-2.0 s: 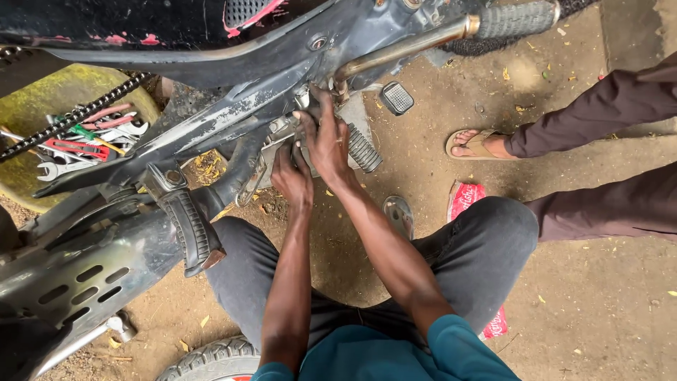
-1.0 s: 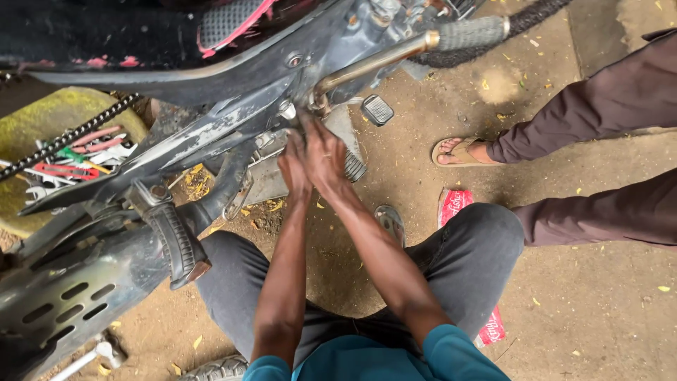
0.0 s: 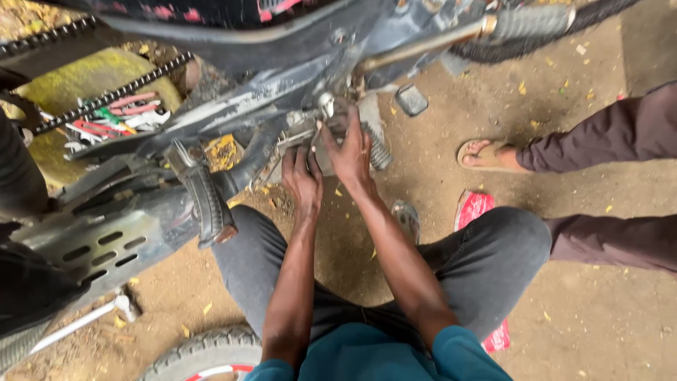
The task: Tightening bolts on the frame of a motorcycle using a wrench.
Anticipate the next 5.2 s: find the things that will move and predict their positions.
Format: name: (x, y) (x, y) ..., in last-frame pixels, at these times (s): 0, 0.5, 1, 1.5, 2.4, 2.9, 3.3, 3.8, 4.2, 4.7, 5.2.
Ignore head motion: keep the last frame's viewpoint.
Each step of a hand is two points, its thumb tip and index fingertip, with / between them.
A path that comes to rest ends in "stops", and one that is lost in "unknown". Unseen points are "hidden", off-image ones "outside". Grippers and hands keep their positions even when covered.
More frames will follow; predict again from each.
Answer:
left hand: (307, 155)/(307, 141) (305, 154)/(305, 141) (305, 146)/(306, 134) (325, 133)/(320, 124) (314, 152)/(312, 136) (302, 156)/(304, 144) (305, 153)/(304, 141) (305, 149)/(306, 137) (325, 134)/(321, 122) (331, 128)/(316, 116) (314, 154)/(314, 141)
right hand: (325, 125)/(340, 99) (322, 120)/(333, 94) (324, 119)/(332, 99) (326, 125)/(331, 105) (323, 134)/(331, 113) (319, 132)/(333, 109) (320, 125)/(328, 106) (326, 127)/(330, 107) (330, 126)/(331, 106) (327, 120)/(331, 107) (330, 130)/(342, 107)

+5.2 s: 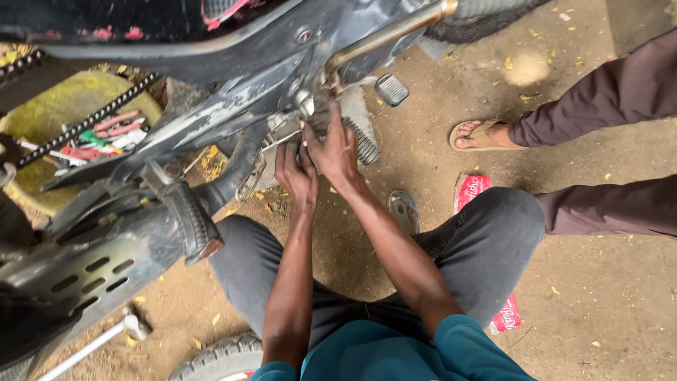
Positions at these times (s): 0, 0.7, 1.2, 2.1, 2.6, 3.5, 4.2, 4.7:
silver ring wrench: (307, 123) (296, 125) (297, 123) (300, 109) (299, 126) (296, 119) (301, 109) (304, 100)
left hand: (298, 148)/(297, 135) (290, 151)/(289, 139) (292, 140)/(290, 129) (315, 126)/(297, 113) (290, 153)/(290, 140) (290, 138)/(292, 128) (315, 120)/(306, 107) (302, 116)/(306, 108)
right hand: (310, 122)/(319, 96) (303, 120)/(313, 91) (304, 115)/(308, 91) (305, 107)/(307, 88) (302, 121)/(310, 103) (304, 110)/(306, 93) (308, 107)/(310, 96) (318, 103)/(315, 87)

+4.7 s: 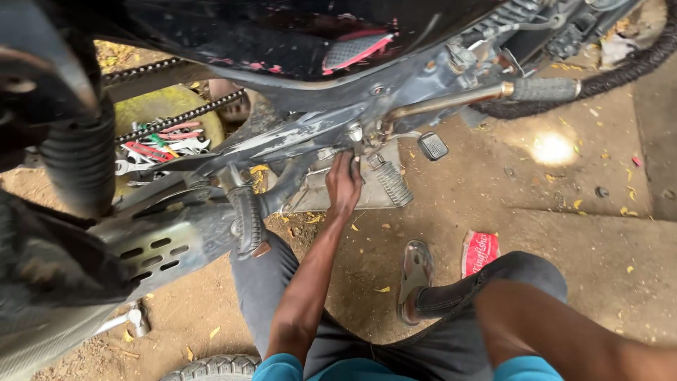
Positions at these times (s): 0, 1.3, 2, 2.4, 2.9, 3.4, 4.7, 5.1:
silver ring wrench: (354, 146) (356, 153) (355, 159) (346, 158) (348, 159) (350, 155) (345, 158) (342, 158)
left hand: (350, 160)/(354, 153) (352, 168)/(353, 162) (338, 186)/(336, 173) (335, 179)/(334, 168) (335, 181)/(335, 169) (338, 169)/(341, 159) (334, 179)/(335, 168) (332, 173)/(334, 163)
right hand: (381, 157)/(383, 144) (353, 165)/(367, 153) (351, 166)/(368, 145) (351, 161)/(362, 140) (355, 157)/(364, 141) (360, 153)/(366, 137) (352, 155)/(357, 142) (351, 153)/(356, 143)

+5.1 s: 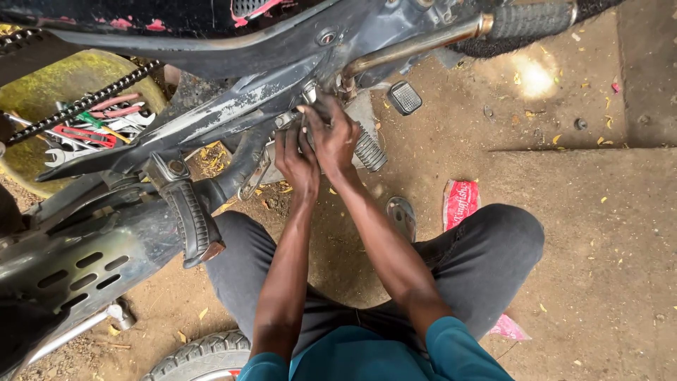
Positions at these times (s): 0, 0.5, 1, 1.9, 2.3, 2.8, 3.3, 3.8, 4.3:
silver ring wrench: (307, 112) (316, 105) (317, 105) (313, 106) (318, 103) (314, 118) (312, 113) (316, 97) (316, 116)
left hand: (298, 129)/(299, 118) (322, 116)/(315, 107) (320, 121)/(311, 106) (304, 125)/(304, 115) (326, 112)/(321, 105) (305, 145)/(304, 129) (301, 134)/(301, 121) (317, 112)/(317, 102) (318, 135)/(317, 128)
right hand: (315, 105)/(320, 92) (320, 102)/(322, 83) (322, 105)/(324, 92) (324, 107)/(321, 97) (330, 98)/(329, 88) (317, 117)/(317, 114) (319, 109)/(318, 103) (327, 95)/(326, 81) (323, 108)/(326, 105)

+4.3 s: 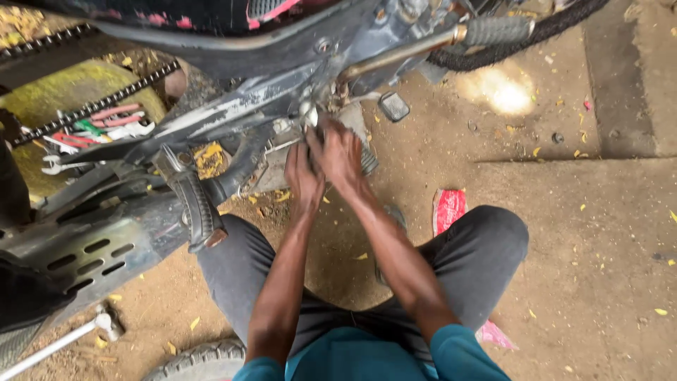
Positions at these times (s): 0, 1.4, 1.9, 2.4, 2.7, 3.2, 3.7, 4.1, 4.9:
silver ring wrench: (311, 129) (318, 110) (316, 130) (313, 113) (315, 108) (312, 123) (308, 120) (309, 112) (314, 152)
left hand: (313, 148)/(312, 141) (325, 123)/(311, 110) (306, 154)/(306, 142) (303, 133)/(303, 123) (314, 122)/(312, 113) (308, 141)/(308, 132) (300, 143)/(299, 131) (299, 132)/(300, 123) (307, 163)/(304, 152)
right hand: (317, 121)/(321, 119) (325, 106)/(328, 96) (322, 125)/(324, 127) (315, 106)/(321, 99) (321, 103)/(323, 94) (318, 117)/(321, 117) (312, 109)/(315, 109) (308, 105)/(312, 105) (315, 139)/(318, 135)

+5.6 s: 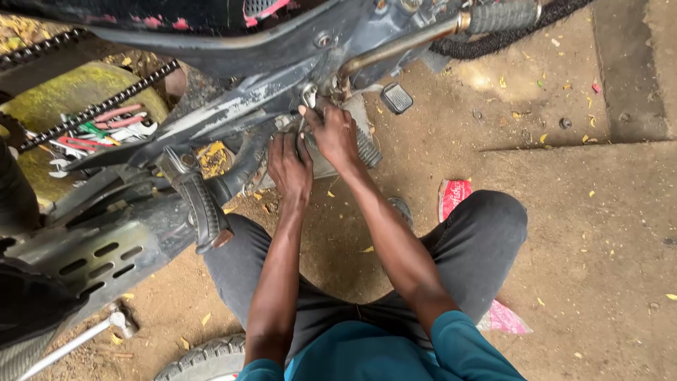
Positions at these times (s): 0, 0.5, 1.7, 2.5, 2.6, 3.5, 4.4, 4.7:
silver ring wrench: (305, 116) (313, 120) (306, 110) (312, 103) (311, 110) (303, 115) (307, 140) (308, 115)
left hand: (296, 138)/(297, 131) (309, 132)/(309, 120) (298, 137)/(299, 129) (327, 115)/(306, 104) (323, 123)/(305, 111) (294, 138)/(296, 132) (307, 157)/(302, 149) (300, 143)/(300, 137)
right hand: (309, 111)/(312, 109) (319, 113)/(322, 97) (312, 101)/(310, 100) (323, 98)/(322, 86) (322, 102)/(323, 88) (309, 105)/(310, 103) (311, 129)/(312, 119) (313, 105)/(314, 101)

